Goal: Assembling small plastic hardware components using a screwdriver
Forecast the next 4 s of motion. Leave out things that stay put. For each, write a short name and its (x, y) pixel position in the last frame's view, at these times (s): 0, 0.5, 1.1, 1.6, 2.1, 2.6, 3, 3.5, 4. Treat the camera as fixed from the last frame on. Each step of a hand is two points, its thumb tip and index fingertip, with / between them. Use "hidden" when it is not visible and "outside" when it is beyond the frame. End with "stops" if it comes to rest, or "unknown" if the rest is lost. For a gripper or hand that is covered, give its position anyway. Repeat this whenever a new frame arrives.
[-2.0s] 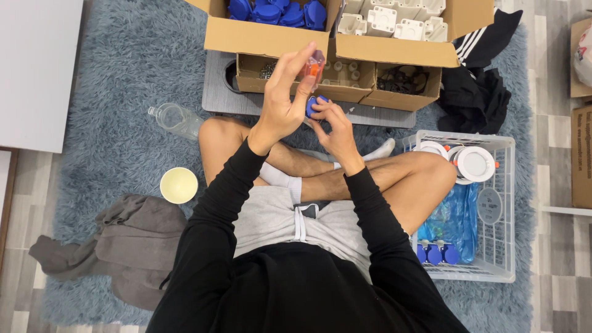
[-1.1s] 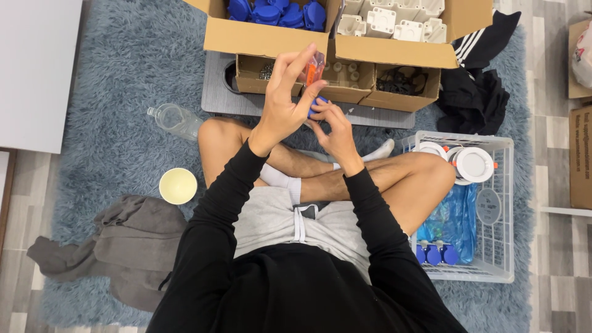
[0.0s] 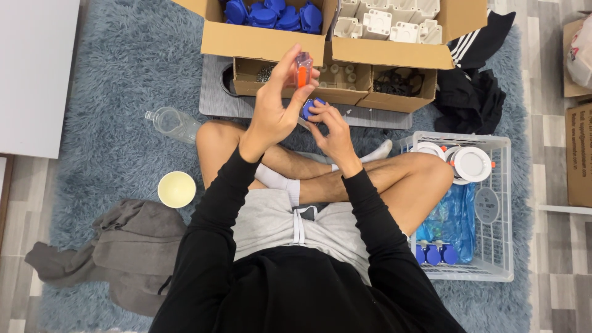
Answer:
orange-handled screwdriver: (303, 74) (321, 194) (309, 236) stops
assembled blue and white socket: (312, 110) (311, 115) (319, 119) (300, 169) (303, 175) (312, 177) stops
left hand: (312, 88)/(299, 48) (323, 211)/(337, 185) (324, 234)/(330, 222) (285, 158)/(298, 150) (297, 173)/(304, 160) (312, 196)/(308, 159) (310, 191)/(308, 161) (311, 190)/(309, 165) (308, 186)/(306, 158)
right hand: (308, 126)/(311, 121) (304, 125)/(311, 118) (305, 130)/(326, 101) (299, 188)/(307, 153) (305, 189)/(312, 161) (315, 179)/(314, 164) (314, 181)/(317, 160) (317, 180)/(316, 163) (317, 181)/(320, 160)

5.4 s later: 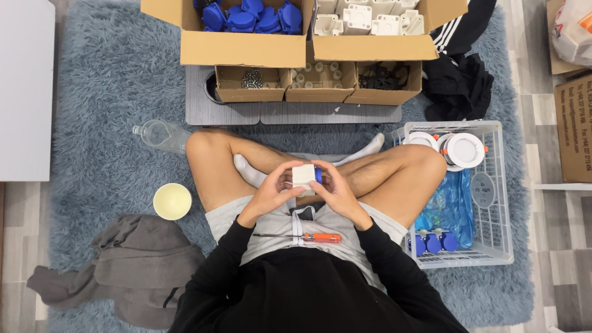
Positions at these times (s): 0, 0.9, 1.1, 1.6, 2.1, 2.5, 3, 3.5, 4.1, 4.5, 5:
right hand: (309, 184)/(311, 161) (313, 181)/(312, 163) (305, 190)/(309, 163) (306, 190)/(309, 165) (306, 190)/(311, 162) (303, 196)/(307, 168) (306, 190)/(310, 164) (307, 189)/(308, 167) (302, 195)/(305, 168) (303, 198)/(307, 168) (306, 191)/(306, 170)

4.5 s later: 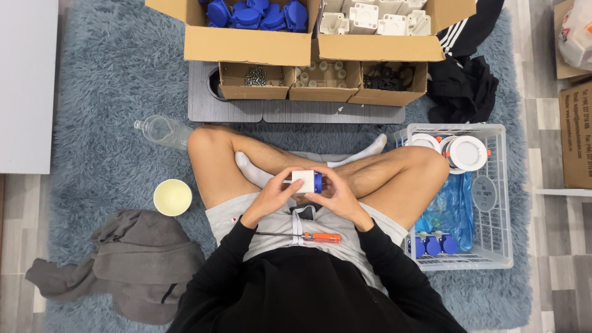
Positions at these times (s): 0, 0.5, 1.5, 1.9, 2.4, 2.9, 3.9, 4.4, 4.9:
assembled blue and white socket: (306, 181) (306, 183) (309, 182) (312, 181) (320, 186) (352, 195) (455, 239) (455, 244) (456, 234)
left hand: (302, 181)/(305, 170) (303, 182)/(305, 169) (303, 182)/(304, 167) (310, 197)/(308, 170) (317, 202)/(314, 175) (328, 208)/(332, 181) (313, 199)/(316, 181) (299, 174)/(302, 158) (269, 21)/(263, 3)
right hand: (305, 197)/(310, 167) (308, 189)/(309, 169) (307, 195)/(313, 167) (318, 185)/(314, 166) (322, 195)/(321, 173) (341, 202)/(343, 180) (449, 241)/(451, 230) (445, 240)/(448, 236) (442, 154)/(444, 152)

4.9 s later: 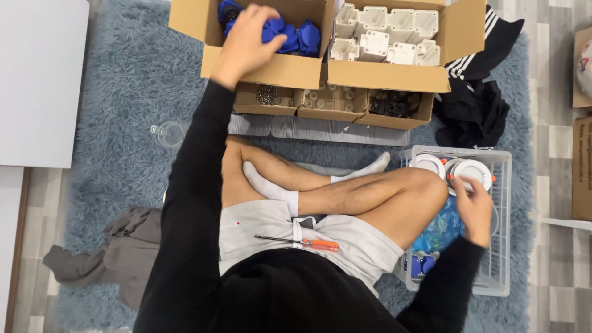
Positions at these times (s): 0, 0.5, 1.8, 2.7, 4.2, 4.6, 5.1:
blue socket cover: (271, 26) (271, 23) (313, 139) (315, 134) (318, 130) (320, 138) (319, 138)
black rubber gasket: hidden hidden hidden (415, 119) (321, 148) (321, 141) (319, 139)
left hand: (280, 37)/(275, 18) (275, 30)/(269, 2) (310, 145)/(312, 145) (318, 144)/(317, 141) (311, 147)/(312, 147) stops
right hand: (456, 182)/(459, 179) (410, 157)/(417, 155) (381, 96)/(395, 99) (407, 114)/(404, 102) (331, 151)/(329, 147) (329, 145)/(327, 143) (328, 144)/(326, 142)

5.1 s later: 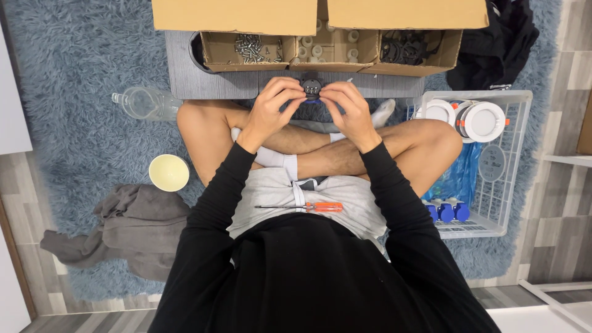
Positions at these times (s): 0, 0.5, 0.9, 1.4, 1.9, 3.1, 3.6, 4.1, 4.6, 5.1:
blue socket cover: (312, 90) (312, 94) (313, 92) (313, 93) (310, 94) (305, 91) (285, 114) (278, 128) (287, 160) (300, 191)
black rubber gasket: (312, 90) (312, 94) (313, 92) (313, 93) (310, 94) (306, 90) (285, 113) (279, 127) hidden hidden
white socket housing: hidden hidden hidden hidden hidden outside outside (337, 130) (307, 165) (308, 189)
left hand: (303, 96)/(304, 96) (303, 98)/(306, 100) (305, 101)/(305, 102) (306, 105)/(306, 104) (313, 108)/(302, 80) (307, 107)/(300, 74) (296, 124)/(277, 100) (269, 124)/(276, 105) (298, 176)/(291, 140) (304, 205)/(297, 187)
right hand: (322, 95)/(320, 93) (322, 97)/(320, 95) (324, 98)/(323, 98) (325, 101)/(323, 102) (322, 103)/(319, 104) outside outside (359, 116)/(328, 107) (299, 190)/(303, 150) (300, 197)/(303, 170)

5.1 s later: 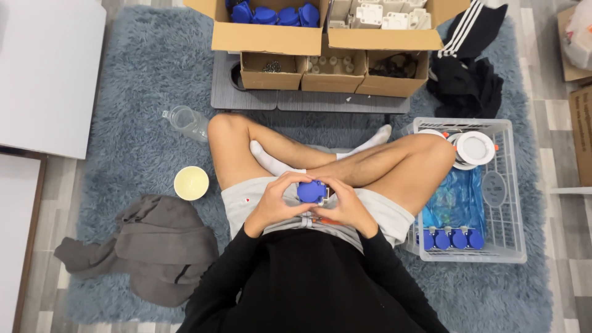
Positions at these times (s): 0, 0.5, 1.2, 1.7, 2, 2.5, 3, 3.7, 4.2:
orange-handled screwdriver: (319, 220) hidden hidden hidden hidden (319, 182) (310, 181) (317, 170) (318, 157)
blue socket cover: (312, 191) (310, 207) (307, 203) (301, 199) (300, 197) (292, 167) (299, 94) stops
white socket housing: (319, 195) (312, 211) (305, 195) (301, 190) (300, 189) (296, 178) (301, 104) stops
left hand: (316, 205)/(309, 182) (313, 218)/(311, 195) (307, 193)/(309, 174) (309, 194)/(304, 171) (308, 190)/(305, 172) (312, 182)/(297, 147) (315, 110)/(297, 81) (294, 102)/(286, 92) (274, 119)/(286, 132)
right hand: (312, 211)/(315, 180) (307, 214)/(310, 187) (301, 208)/(304, 183) (309, 203)/(306, 174) (308, 200)/(304, 172) (316, 181)/(310, 169) (314, 184)/(312, 178) (317, 173)/(311, 164) (324, 169)/(326, 149)

